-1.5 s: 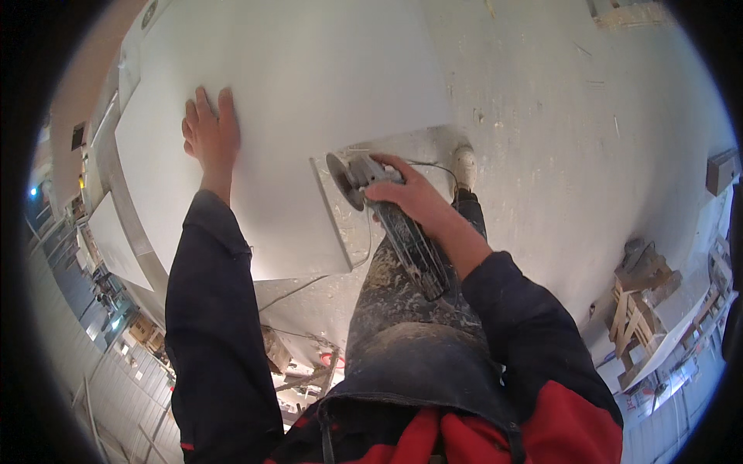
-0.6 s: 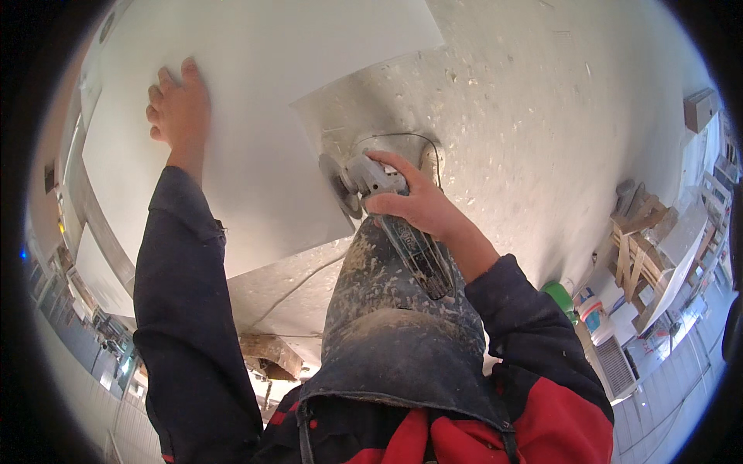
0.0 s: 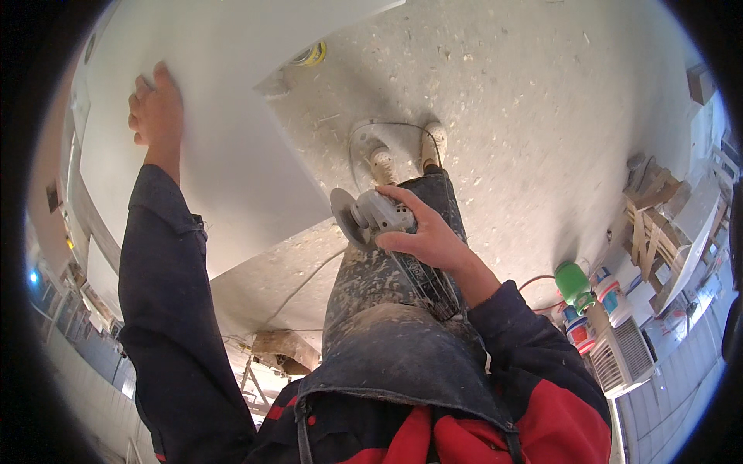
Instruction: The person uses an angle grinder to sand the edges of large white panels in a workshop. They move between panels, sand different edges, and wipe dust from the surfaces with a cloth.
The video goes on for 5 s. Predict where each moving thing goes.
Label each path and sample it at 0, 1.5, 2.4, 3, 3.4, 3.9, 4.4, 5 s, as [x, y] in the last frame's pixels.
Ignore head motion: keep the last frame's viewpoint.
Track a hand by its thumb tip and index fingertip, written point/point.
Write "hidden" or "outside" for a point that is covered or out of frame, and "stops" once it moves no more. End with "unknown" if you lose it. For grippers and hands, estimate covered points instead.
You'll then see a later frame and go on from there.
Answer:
teal and silver angle grinder: [401, 241] [348, 147] [398, 202] [331, 87] [333, 80] [332, 82] [325, 91] [296, 124]
left hand: [163, 64]/[139, 79] [164, 63]/[142, 78] [172, 55]/[153, 56] [196, 40]/[174, 27] [201, 38]/[177, 25] [189, 52]/[167, 37] [155, 94]/[142, 74] [142, 107]/[132, 88]
right hand: [381, 242]/[380, 190] [316, 121]/[315, 88] [387, 182]/[407, 152] [305, 87]/[361, 70] [309, 83]/[361, 68] [303, 87]/[360, 67] [307, 88]/[371, 64] [289, 117]/[344, 85]

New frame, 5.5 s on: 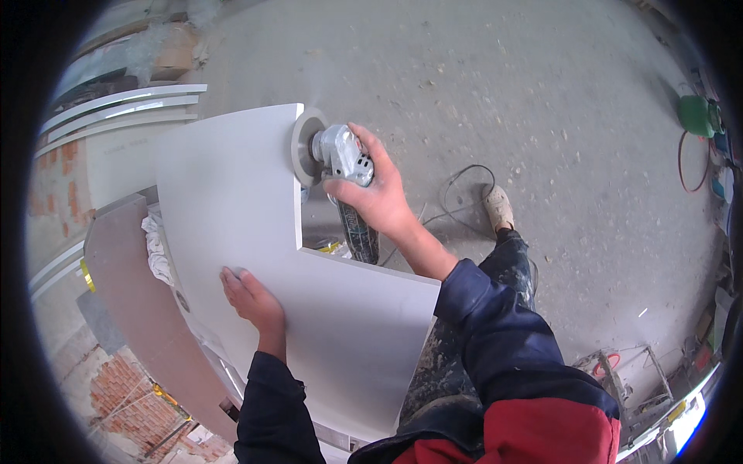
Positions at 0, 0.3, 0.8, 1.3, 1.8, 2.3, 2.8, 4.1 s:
teal and silver angle grinder: [347, 180] [340, 202] [347, 213] [335, 201] [351, 120] [339, 174] [333, 215] [333, 177]
left hand: [244, 274]/[225, 270] [242, 272]/[224, 268] [236, 262]/[219, 259] [236, 262]/[219, 259] [234, 269]/[219, 264] [234, 264]/[219, 260] [233, 262]/[218, 258] [229, 276]/[214, 272]
right hand: [331, 188]/[351, 130] [331, 226]/[349, 166] [337, 236]/[362, 184] [323, 225]/[346, 167] [330, 120]/[358, 73] [325, 186]/[348, 128] [319, 241]/[345, 183] [324, 152]/[321, 130]

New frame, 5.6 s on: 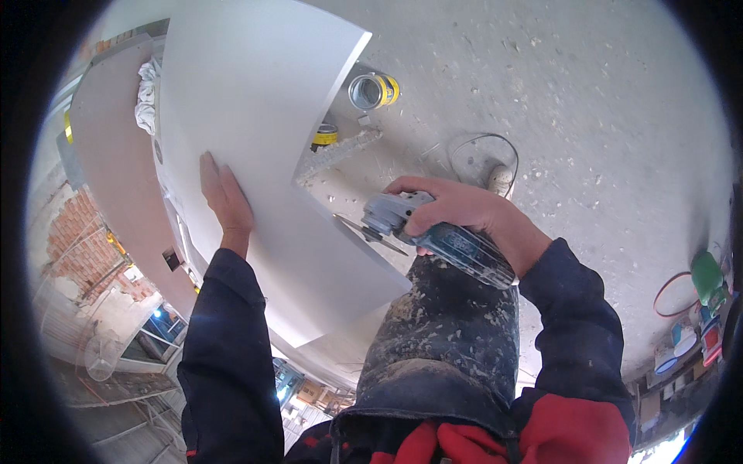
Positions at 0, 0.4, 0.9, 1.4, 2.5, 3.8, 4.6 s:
teal and silver angle grinder: [430, 235] [475, 281] [479, 294] [488, 321] outside [267, 443] [243, 314]
left hand: [224, 169]/[207, 155] [222, 165]/[207, 151] [220, 164]/[206, 151] [221, 151]/[208, 138] outside [301, 429]/[298, 413] [271, 307]/[259, 304]
right hand: [411, 230]/[387, 203] [466, 286]/[434, 244] [458, 279]/[442, 245] [479, 260]/[469, 258] outside [214, 416]/[217, 388] [417, 403]/[427, 379]

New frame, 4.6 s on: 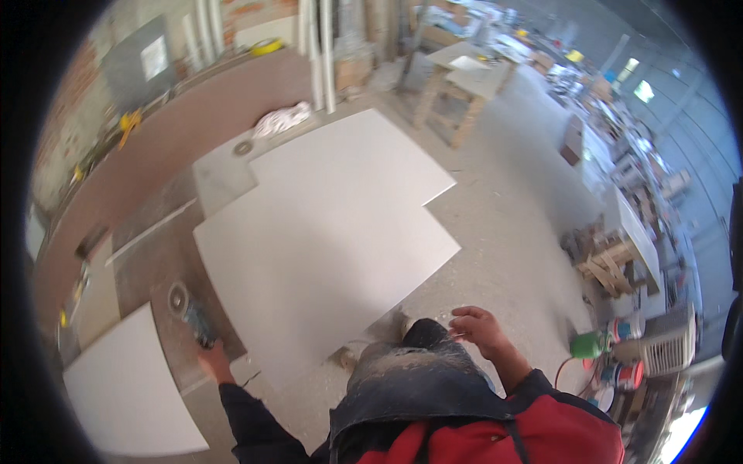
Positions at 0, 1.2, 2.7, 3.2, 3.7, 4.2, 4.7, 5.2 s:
crumpled white cloth: [282, 119] [282, 119] [282, 119] [282, 119] [277, 125] [312, 83] [346, 153] [250, 206]
left hand: [217, 338]/[197, 333] [250, 368]/[241, 378] [242, 360]/[242, 373] [245, 283]/[227, 281] [252, 281]/[235, 281] [252, 278]/[233, 278] stops
right hand: [454, 319]/[449, 314] [471, 264]/[466, 261] [421, 240]/[427, 250] [375, 153]/[384, 143] [284, 122]/[300, 105] [331, 80]/[332, 74] [353, 160]/[364, 140] [259, 220]/[247, 196]

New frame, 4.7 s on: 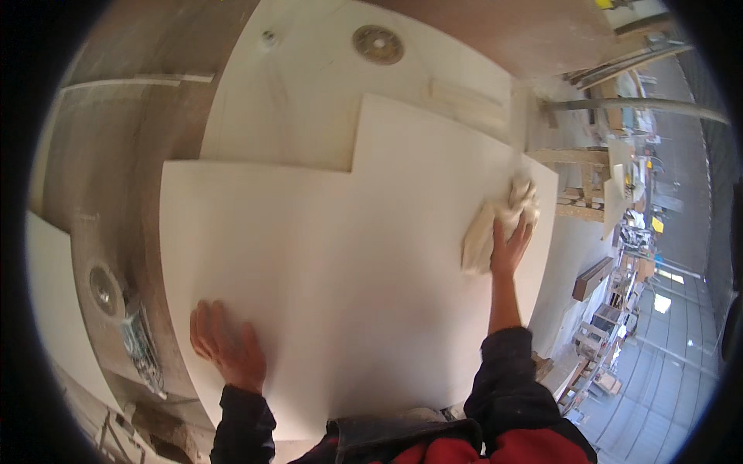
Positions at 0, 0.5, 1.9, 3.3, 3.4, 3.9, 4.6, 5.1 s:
crumpled white cloth: [499, 220] [312, 215] [505, 296] [429, 375] [439, 373] [508, 361] [492, 308] [552, 294]
left hand: [246, 325]/[214, 304] [251, 322]/[218, 301] [234, 343]/[201, 336] [380, 433]/[369, 420] [384, 432]/[372, 419] [386, 421]/[373, 409] [383, 406]/[369, 394] [420, 392]/[409, 385]
right hand: [492, 220]/[522, 209] [307, 234]/[315, 170] [490, 288]/[513, 270] [428, 393]/[431, 389] [442, 387]/[447, 381] [464, 387]/[473, 382] [478, 324]/[495, 304] [560, 274]/[561, 268]

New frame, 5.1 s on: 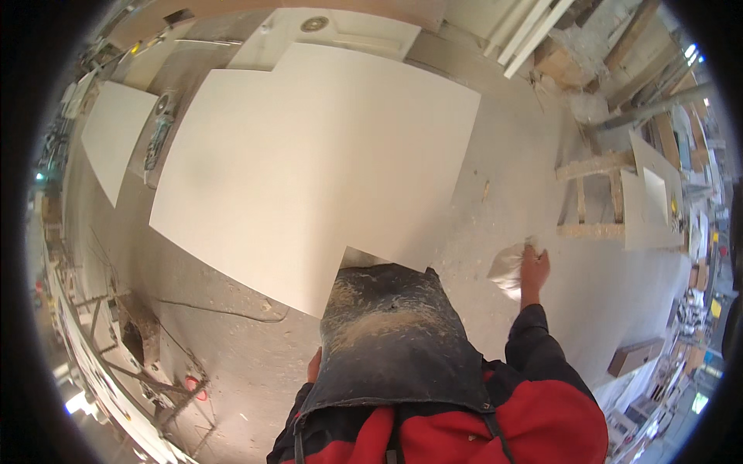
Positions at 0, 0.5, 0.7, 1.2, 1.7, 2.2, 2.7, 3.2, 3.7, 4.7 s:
crumpled white cloth: [512, 268] [316, 224] [319, 225] [455, 97] [536, 99] [395, 149] [229, 179] [339, 338] [341, 144] [358, 339]
left hand: [331, 356]/[327, 345] [343, 355]/[338, 353] [360, 373]/[354, 371] [407, 378]/[402, 378] [406, 348]/[401, 346] [427, 353]/[429, 353] [529, 328]/[528, 328] [505, 317]/[502, 316] [476, 340]/[476, 336] [482, 334]/[480, 332]
right hand: [528, 245]/[538, 246] [349, 262]/[336, 233] [348, 258]/[336, 224] [453, 107]/[464, 97] [543, 77]/[539, 74] [407, 151]/[404, 108] [230, 189]/[218, 171] [354, 334]/[335, 343] [344, 136]/[332, 121] [348, 328]/[324, 326]

